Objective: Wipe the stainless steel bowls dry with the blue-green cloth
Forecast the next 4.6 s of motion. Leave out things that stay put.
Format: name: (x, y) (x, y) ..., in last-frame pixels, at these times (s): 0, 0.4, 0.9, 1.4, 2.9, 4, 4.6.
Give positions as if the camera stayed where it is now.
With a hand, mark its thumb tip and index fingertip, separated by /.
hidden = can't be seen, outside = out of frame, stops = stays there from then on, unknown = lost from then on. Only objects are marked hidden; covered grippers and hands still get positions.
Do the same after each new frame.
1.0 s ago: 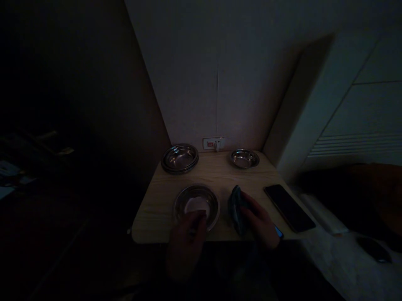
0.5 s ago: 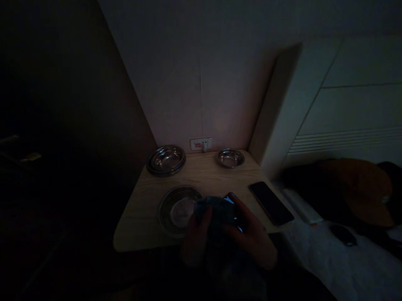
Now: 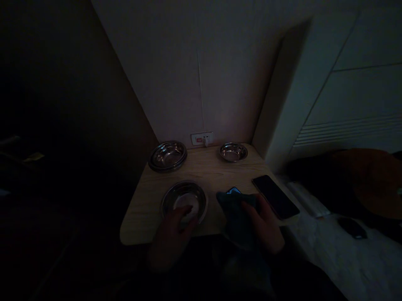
stainless steel bowl: (184, 205) (182, 201) (183, 195) (192, 186) (182, 186) (181, 184) (179, 182)
blue-green cloth: (237, 217) (231, 211) (223, 202) (230, 187) (195, 179) (192, 172) (189, 175)
left hand: (196, 217)/(194, 206) (193, 222)/(198, 213) (175, 195)/(180, 193) (175, 189)/(181, 188) (174, 190)/(181, 191) (174, 186)/(183, 188) (173, 182)/(182, 186)
right hand: (243, 200)/(245, 201) (236, 196)/(237, 189) (228, 187)/(228, 188) (236, 175)/(236, 175) (196, 199)/(185, 188) (193, 193)/(181, 184) (184, 194)/(174, 185)

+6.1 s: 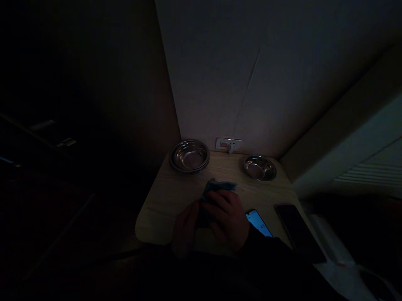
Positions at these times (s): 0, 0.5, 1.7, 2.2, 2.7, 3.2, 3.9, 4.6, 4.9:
blue-green cloth: (217, 191) (216, 186) (226, 202) (224, 206) (214, 200) (212, 201) (212, 185) (214, 191) (220, 198)
left hand: (200, 203)/(206, 202) (200, 202)/(205, 200) (196, 206)/(201, 205) (198, 203)/(203, 203) (195, 205)/(201, 208) (192, 203)/(199, 212) (194, 204)/(202, 208) (196, 204)/(202, 205) (189, 209)/(196, 207)
right hand: (211, 209)/(202, 196) (212, 206)/(204, 193) (226, 189)/(219, 183) (224, 203)/(217, 193) (216, 218)/(205, 205) (215, 222)/(205, 209) (207, 210)/(200, 197) (208, 211)/(199, 198) (218, 192)/(211, 185)

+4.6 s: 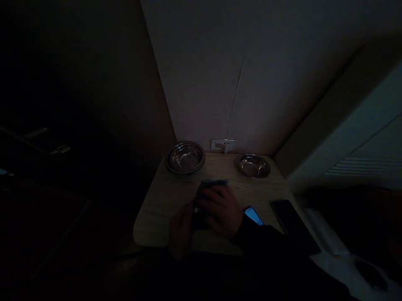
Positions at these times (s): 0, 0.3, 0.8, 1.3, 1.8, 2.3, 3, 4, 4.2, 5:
stainless steel bowl: (200, 211) (200, 209) (202, 213) (202, 212) (203, 215) (201, 217) (204, 212) (199, 216) (200, 217) (207, 204)
blue-green cloth: (209, 190) (215, 197) (212, 192) (208, 189) (210, 193) (211, 199) (213, 200) (208, 200) (207, 195) (228, 206)
left hand: (191, 204)/(198, 205) (185, 209)/(192, 207) (190, 205)/(197, 208) (191, 206)/(200, 212) (193, 210)/(197, 213) (192, 207)/(199, 211) (190, 209)/(198, 214) (190, 207)/(197, 213) (188, 206)/(196, 215) (194, 212)/(199, 210)
right hand: (203, 210)/(194, 198) (213, 192)/(206, 185) (213, 207)/(206, 199) (206, 209)/(198, 200) (209, 208)/(201, 198) (208, 209)/(199, 199) (209, 204)/(199, 199) (206, 215)/(195, 206) (206, 210)/(197, 203) (229, 194)/(226, 187)

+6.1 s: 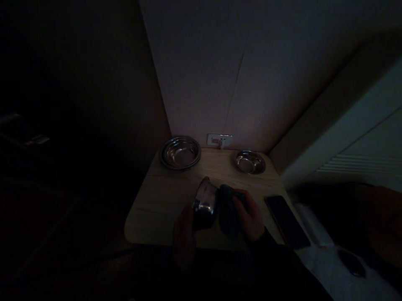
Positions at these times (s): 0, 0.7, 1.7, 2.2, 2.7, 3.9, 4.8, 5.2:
stainless steel bowl: (205, 205) (206, 207) (207, 207) (207, 206) (206, 205) (208, 207) (208, 212) (204, 213)
blue-green cloth: (227, 209) (235, 215) (219, 191) (221, 204) (217, 196) (218, 201) (217, 194) (215, 197)
left hand: (189, 212)/(192, 208) (188, 215)/(192, 210) (196, 208)/(203, 213) (195, 206)/(203, 213) (193, 205)/(201, 210) (195, 207)/(204, 210) (196, 206)/(202, 209) (195, 209)/(201, 210)
right hand: (233, 196)/(230, 192) (241, 196)/(240, 198) (220, 210)/(212, 197) (219, 209)/(212, 199) (215, 212)/(206, 203) (214, 205)/(205, 195) (215, 204)/(207, 196) (210, 209)/(201, 199)

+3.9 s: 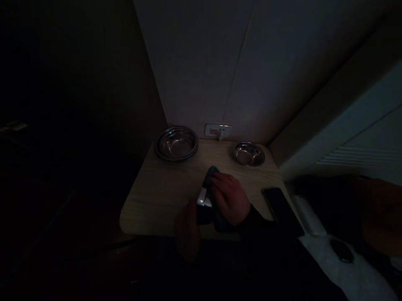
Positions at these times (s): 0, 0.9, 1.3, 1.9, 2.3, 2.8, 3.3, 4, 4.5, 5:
blue-green cloth: (215, 196) (213, 188) (212, 191) (220, 203) (223, 211) (217, 208) (219, 192) (214, 203) (213, 204) (218, 207)
left hand: (190, 201)/(201, 204) (192, 200)/(199, 203) (191, 204)/(197, 204) (189, 199)/(196, 205) (191, 205)/(197, 202) (194, 207)/(194, 202) (198, 210)/(197, 206) (193, 203)/(196, 201) (193, 204)/(196, 203) (196, 209)/(197, 207)
right hand: (210, 199)/(201, 189) (211, 198)/(203, 190) (206, 203)/(197, 194) (214, 181)/(207, 178) (224, 194)/(217, 187) (220, 216)/(212, 205) (218, 210)/(206, 198) (213, 194)/(202, 186) (213, 189)/(203, 183) (214, 192)/(204, 186)

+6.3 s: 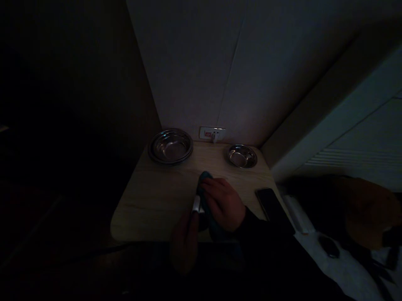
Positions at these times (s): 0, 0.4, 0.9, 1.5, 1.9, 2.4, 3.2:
blue-green cloth: (209, 202) (208, 199) (209, 188) (217, 207) (211, 197) (212, 191) (215, 207)
left hand: (196, 212)/(197, 208) (195, 211)/(196, 208) (195, 212)/(195, 206) (186, 211)/(187, 207) (190, 210)/(190, 209) (194, 215)/(197, 211) (198, 217)/(200, 213)
right hand: (207, 201)/(197, 192) (206, 201)/(196, 192) (206, 206)/(196, 196) (216, 186)/(208, 179) (208, 220)/(198, 211) (208, 219)/(199, 209) (209, 194)/(200, 187)

